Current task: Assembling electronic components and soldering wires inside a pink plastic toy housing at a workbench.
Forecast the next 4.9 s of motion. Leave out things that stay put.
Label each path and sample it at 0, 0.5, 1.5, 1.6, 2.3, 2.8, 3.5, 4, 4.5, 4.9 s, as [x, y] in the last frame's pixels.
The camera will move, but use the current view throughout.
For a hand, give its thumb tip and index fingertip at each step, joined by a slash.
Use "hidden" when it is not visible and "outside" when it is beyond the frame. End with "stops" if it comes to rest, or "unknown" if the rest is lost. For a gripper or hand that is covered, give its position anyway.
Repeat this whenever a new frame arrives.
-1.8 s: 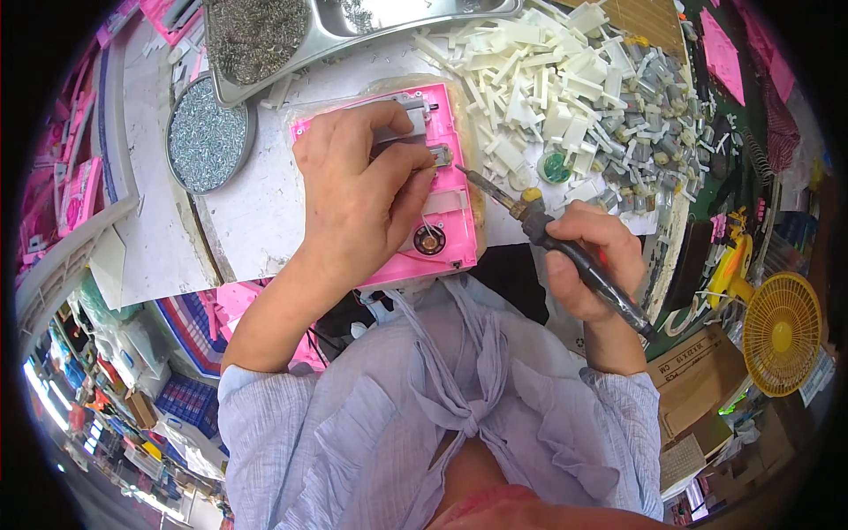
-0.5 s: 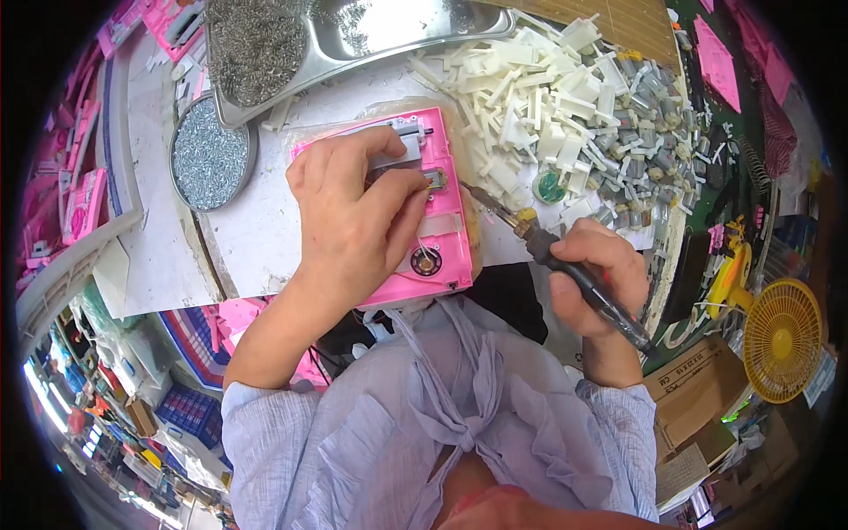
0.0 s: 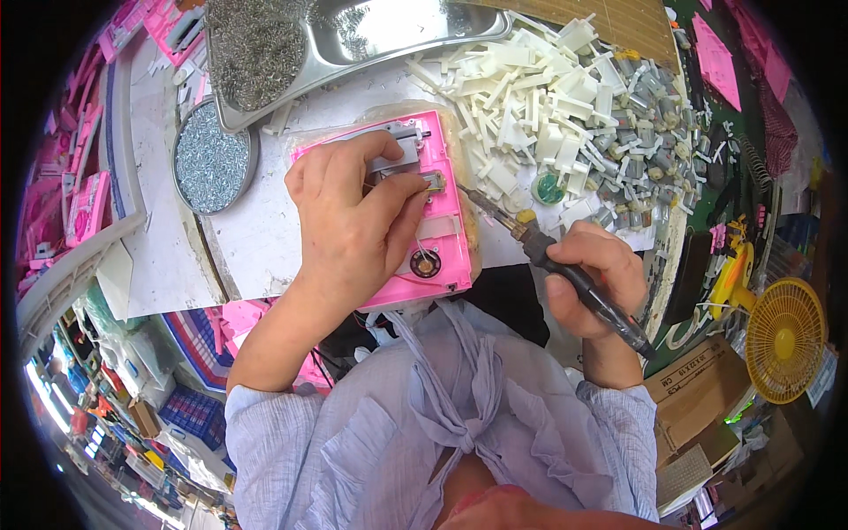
black soldering iron: [555, 260] [549, 257] [538, 258] [536, 257] [542, 257] [561, 246] [410, 125] [418, 124] [485, 146] [514, 153]
thin red wire: hidden hidden hidden hidden hidden hidden [375, 171] [390, 180] [392, 188] [388, 182]
left hand: [416, 201]/[416, 186] [420, 193]/[418, 181] [421, 189]/[412, 186] [421, 189]/[412, 186] [421, 189]/[415, 185] [333, 227]/[324, 196] [362, 169]/[358, 147] [388, 188]/[387, 185] [381, 199]/[376, 188] [379, 189]/[370, 185]
right hand: [540, 275]/[555, 245] [532, 264]/[546, 237] [524, 259]/[533, 246] [522, 260]/[531, 246] [527, 259]/[536, 244] [549, 253]/[564, 228] [385, 179]/[375, 101] [388, 158]/[381, 90] [454, 175]/[465, 123] [476, 191]/[501, 134]

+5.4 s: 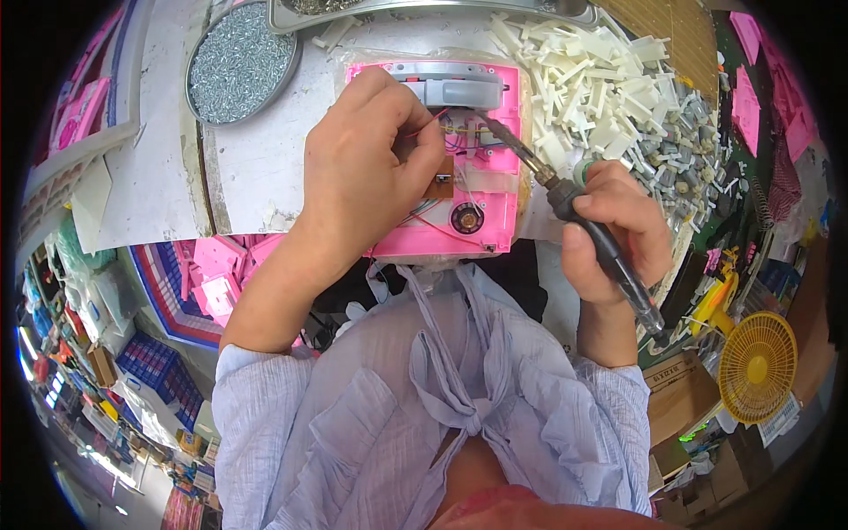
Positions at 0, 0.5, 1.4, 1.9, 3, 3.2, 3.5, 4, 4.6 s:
black soldering iron: [580, 220] [556, 209] [553, 210] [549, 201] [554, 201] [558, 203] [564, 208] [560, 205] [550, 198]
right hand: [556, 217]/[585, 195] [533, 208]/[555, 190] [531, 206]/[545, 197] [529, 190]/[539, 179] [533, 196]/[547, 178] [537, 196]/[551, 183] [549, 208]/[563, 186] [541, 197]/[555, 188] [527, 191]/[539, 175]

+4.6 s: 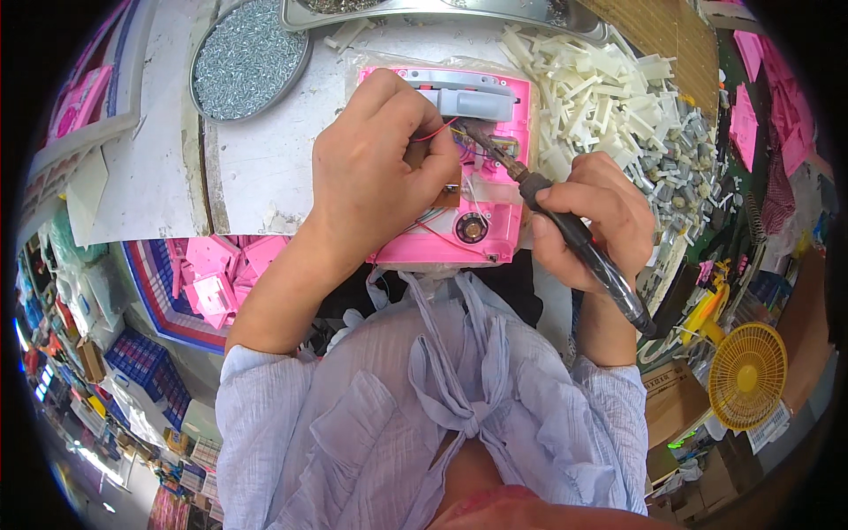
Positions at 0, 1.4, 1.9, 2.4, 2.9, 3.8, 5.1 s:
black soldering iron: [555, 212] [591, 233] [625, 253] [588, 194] [567, 189] [591, 254] [619, 257]
thin red wire: [441, 127] [440, 125] hidden hidden hidden [415, 118] [415, 118]
left hand: [441, 137]/[428, 132] [438, 135]/[427, 127] [425, 169]/[464, 103] [471, 186]/[475, 168] [466, 187]/[470, 174] [448, 207]/[465, 197] [450, 208]/[464, 198]
right hand: [532, 203]/[547, 189] [572, 232]/[596, 213] [607, 254]/[634, 237] [549, 216]/[584, 177] [526, 197]/[555, 158] [568, 259]/[567, 239] [612, 273]/[615, 241]

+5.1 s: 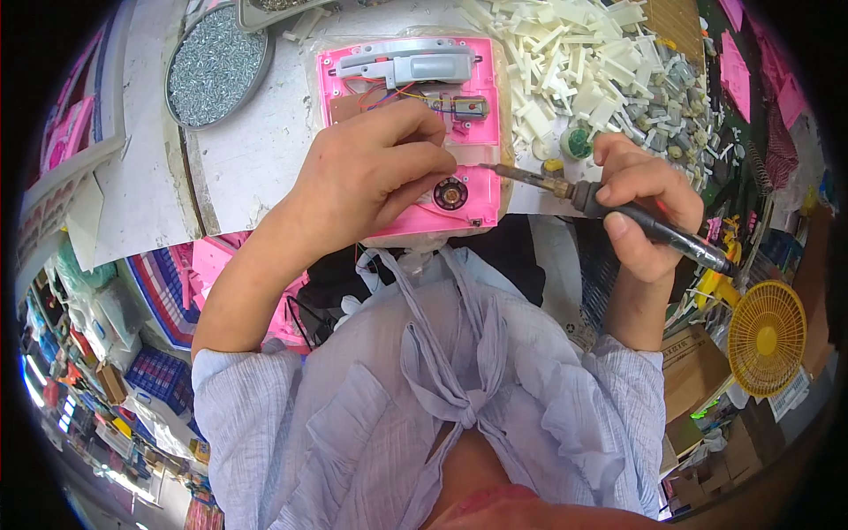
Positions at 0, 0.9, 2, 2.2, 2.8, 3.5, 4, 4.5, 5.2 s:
black soldering iron: [612, 207] [585, 213] [578, 209] [596, 214] [656, 250] [764, 242] hidden hidden hidden
left hand: [428, 177]/[439, 165] [426, 178]/[432, 168] [423, 186]/[427, 173] [421, 181]/[426, 170] [396, 192]/[431, 165] [382, 181]/[413, 160] [393, 195]/[426, 167] [396, 201]/[429, 166] [436, 142]/[456, 106]
right hand: [606, 225]/[605, 190] [565, 223]/[564, 197] [556, 219]/[554, 194] [577, 227]/[578, 197] [653, 265]/[659, 235] [769, 240]/[769, 238] [742, 217]/[746, 196] [498, 109]/[512, 104] [476, 129]/[499, 125]

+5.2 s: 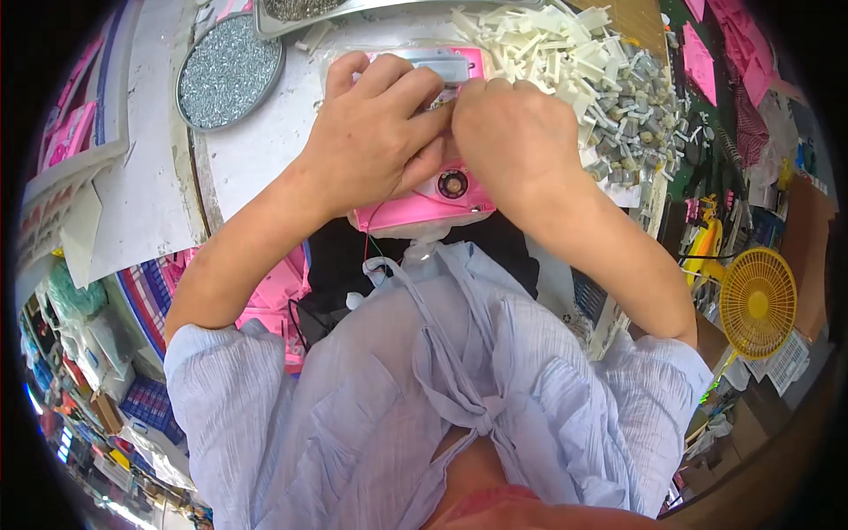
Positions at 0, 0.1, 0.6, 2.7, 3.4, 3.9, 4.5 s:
pink plastic back cover: [698, 64] [698, 64] [698, 53] [617, 85] [635, 96] [631, 92] [447, 50]
left hand: [432, 143]/[448, 110] [420, 143]/[442, 115] [388, 200]/[420, 169] [456, 76]/[473, 52] [453, 177]/[461, 120] [459, 174]/[475, 109] [394, 7]/outside
right hand: [465, 131]/[485, 127] [472, 141]/[481, 134] [700, 79]/[703, 73] [660, 171]/[684, 117] [676, 180]/[694, 137] [672, 173]/[687, 130] [535, 79]/[538, 28]

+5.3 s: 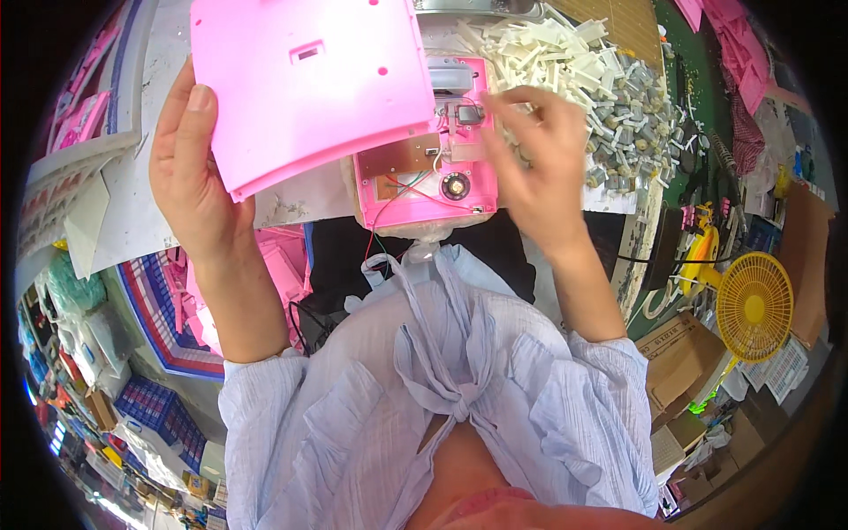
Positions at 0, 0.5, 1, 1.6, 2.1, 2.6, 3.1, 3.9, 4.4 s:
pink plastic back cover: [313, 73] [446, 131] [417, 140] stops
left hand: [198, 90]/[212, 51] [406, 151]/[369, 65] [368, 159]/[338, 103] [244, 89]/[232, 77] [230, 79]/[227, 79] [351, 107]/[354, 96] [307, 93]/[308, 68] [230, 71]/[224, 74] [261, 78]/[258, 73]
right hand: [495, 129]/[502, 95] [503, 185]/[523, 138] [469, 184]/[467, 128] [491, 183]/[483, 141] [264, 47]/[268, 40] [457, 31]/[456, 29] [472, 57]/[478, 53] [264, 57]/[272, 49] [333, 34]/[341, 16]

